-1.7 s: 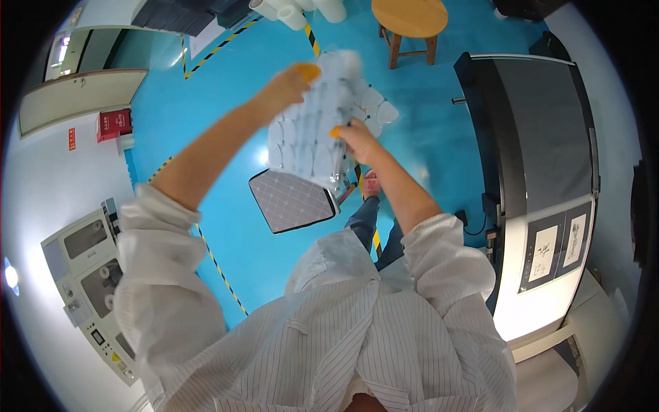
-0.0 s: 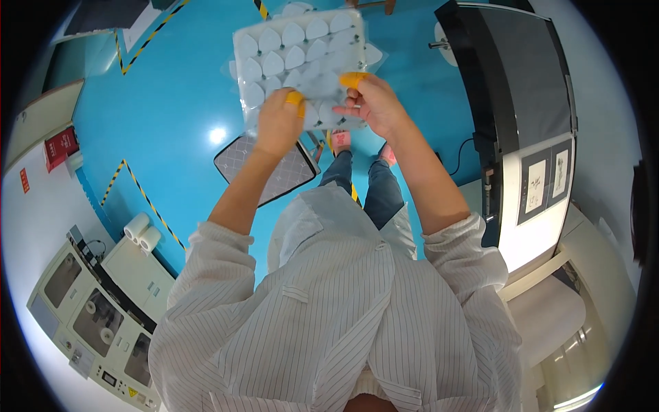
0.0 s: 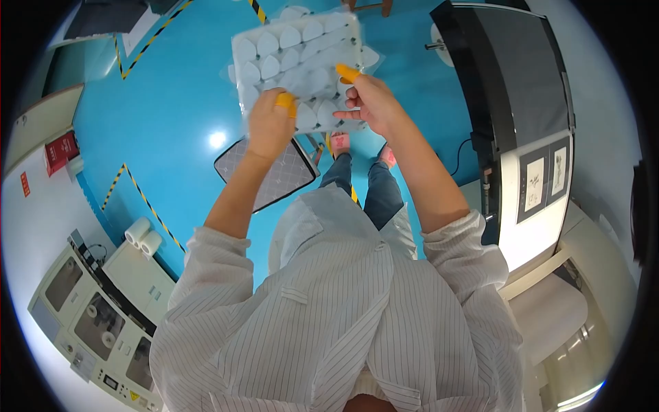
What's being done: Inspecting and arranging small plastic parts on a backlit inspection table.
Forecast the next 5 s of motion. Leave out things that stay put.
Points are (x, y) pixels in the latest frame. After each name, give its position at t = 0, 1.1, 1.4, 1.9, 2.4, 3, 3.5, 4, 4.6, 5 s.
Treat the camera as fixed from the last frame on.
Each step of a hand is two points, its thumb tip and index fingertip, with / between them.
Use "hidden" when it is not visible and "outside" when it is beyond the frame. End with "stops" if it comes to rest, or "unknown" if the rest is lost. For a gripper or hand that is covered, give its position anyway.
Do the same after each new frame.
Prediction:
clear sheet of white teardrop parts: (301, 70) (477, 131) (494, 147) (538, 92) (538, 87) (533, 90) (532, 89) (531, 89) (534, 92) (534, 96)
left hand: (295, 106)/(291, 98) (394, 91)/(395, 85) (487, 86)/(484, 77) (539, 33)/(536, 27) (526, 29)/(526, 29) (527, 34)/(529, 33) (521, 33)/(520, 32) (517, 35)/(517, 33) (522, 67)/(528, 57) (520, 67)/(520, 58)
right hand: (342, 77)/(343, 81) (521, 205)/(534, 180) (509, 208)/(510, 199) (545, 162)/(545, 158) (545, 150)/(546, 146) (536, 149)/(539, 148) (531, 147)/(535, 149) (530, 147)/(535, 152) (535, 145)/(549, 145) (534, 144)/(548, 147)

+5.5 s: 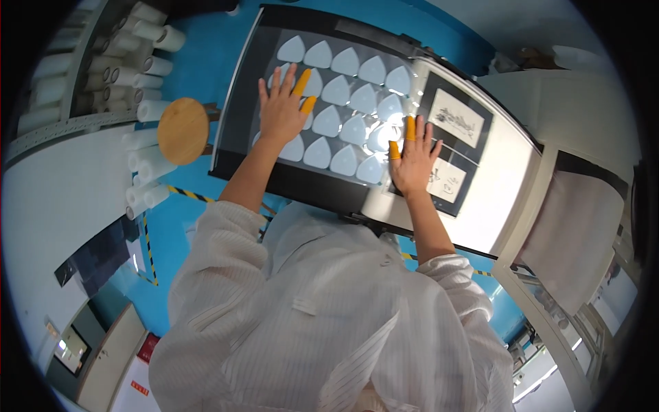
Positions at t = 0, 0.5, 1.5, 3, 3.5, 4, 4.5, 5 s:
clear sheet of white teardrop parts: (336, 107) (329, 105) (327, 113) (370, 106) stops
clear sheet of white teardrop parts: (231, 248) (231, 248) (231, 248) (211, 244) (208, 254) (184, 267) (159, 265) (215, 174)
left hand: (307, 103)/(299, 91) (308, 106)/(298, 101) (269, 248)/(253, 241) (227, 271)/(223, 268) (219, 274)/(216, 270) (163, 302)/(160, 301) (177, 326)/(160, 318) (147, 208)/(152, 192)

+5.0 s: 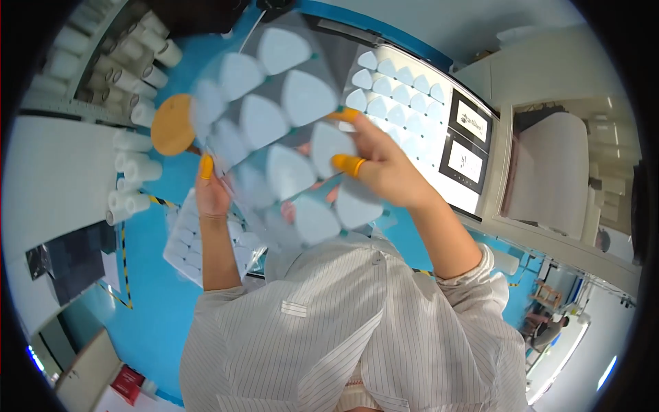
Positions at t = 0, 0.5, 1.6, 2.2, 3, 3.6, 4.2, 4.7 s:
clear sheet of white teardrop parts: (283, 134) (283, 80) (293, 85) (299, 80) (316, 74) (316, 70) (293, 72) (293, 72)
clear sheet of white teardrop parts: (201, 239) (201, 239) (201, 239) (201, 239) (201, 239) (201, 239) (188, 230) (192, 206)
left hand: (205, 157)/(211, 146) (223, 50)/(224, 46) (251, 49)/(256, 47) (263, 66)/(258, 52) (226, 230)/(210, 223) (220, 229)/(217, 223) (191, 239)/(184, 236) (186, 247)/(182, 245)
right hand: (338, 159)/(321, 118) (343, 104)/(345, 106) (351, 107)/(352, 109) (346, 106)/(358, 110) (358, 108)/(364, 106) (360, 105)/(364, 100) (187, 223)/(189, 218) (172, 232)/(168, 228)

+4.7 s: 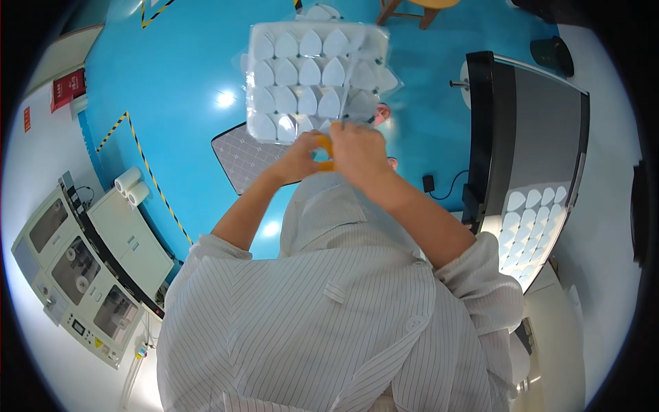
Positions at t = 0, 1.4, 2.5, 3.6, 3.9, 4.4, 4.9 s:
clear sheet of white teardrop parts: (345, 82) (441, 44) (516, 98) (524, 121) (532, 130) (539, 133) (540, 134)
clear sheet of white teardrop parts: hidden (268, 36) (268, 36) (268, 36) (268, 36) (268, 36) (290, 16)
right hand: (344, 142)/(347, 134) (499, 215)/(496, 216) (509, 183)/(508, 186) (510, 183)/(508, 195) (510, 192)/(510, 200) (511, 200)/(515, 199) (514, 192)/(517, 197)

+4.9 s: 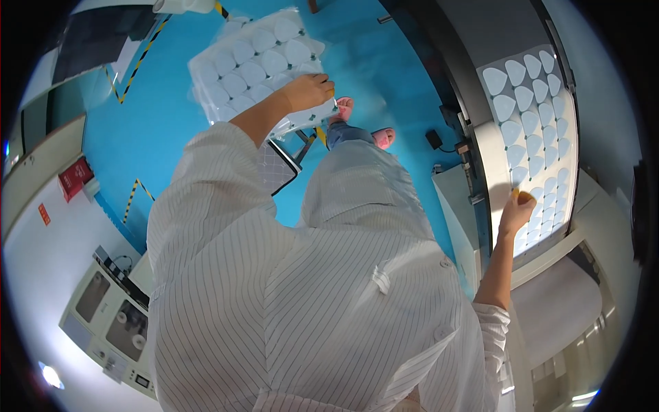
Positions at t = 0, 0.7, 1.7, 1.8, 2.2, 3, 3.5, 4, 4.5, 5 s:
clear sheet of white teardrop parts: (259, 74) (259, 74) (208, 70) (205, 74) (154, 90) outside outside (455, 15) (466, 19) (473, 29)
left hand: (321, 96)/(327, 93) (282, 69)/(283, 65) (149, 70)/(155, 64) (158, 83)/(160, 77) (126, 103)/(139, 101) unknown
right hand: (514, 189)/(519, 192) (281, 92)/(287, 85) (269, 54)/(284, 41) (214, 44)/(233, 32) (107, 131)/(98, 112) (464, 17)/(469, 5) (505, 67)/(502, 65) (503, 72)/(502, 75) (503, 78)/(504, 80) (505, 81)/(513, 90)

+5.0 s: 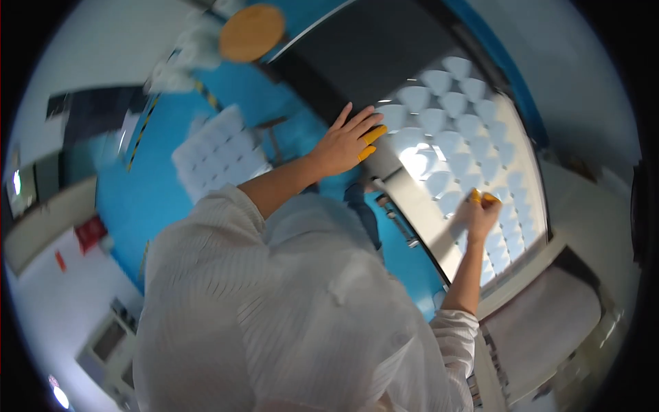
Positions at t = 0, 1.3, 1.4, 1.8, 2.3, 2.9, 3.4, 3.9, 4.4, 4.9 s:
clear sheet of white teardrop parts: (448, 139) (466, 143) stops
clear sheet of white teardrop parts: (221, 154) (184, 163) (180, 162) (177, 159) (174, 154) (132, 153) (199, 68) (350, 30) (351, 42) (362, 49)
left hand: (369, 151)/(371, 134) (230, 198)/(225, 188) (227, 195)/(222, 184) (210, 166)/(216, 171) (204, 156)/(208, 162) (156, 178)/(157, 173) (167, 70)/(180, 58) outside outside outside
right hand: (476, 193)/(484, 197) (245, 171)/(244, 168) (240, 169)/(240, 167) (223, 168)/(224, 166) (215, 164)/(216, 163) (144, 152)/(158, 139) (179, 81)/(188, 67) (408, 92)/(407, 86) (418, 90)/(421, 94) (422, 97)/(425, 100)

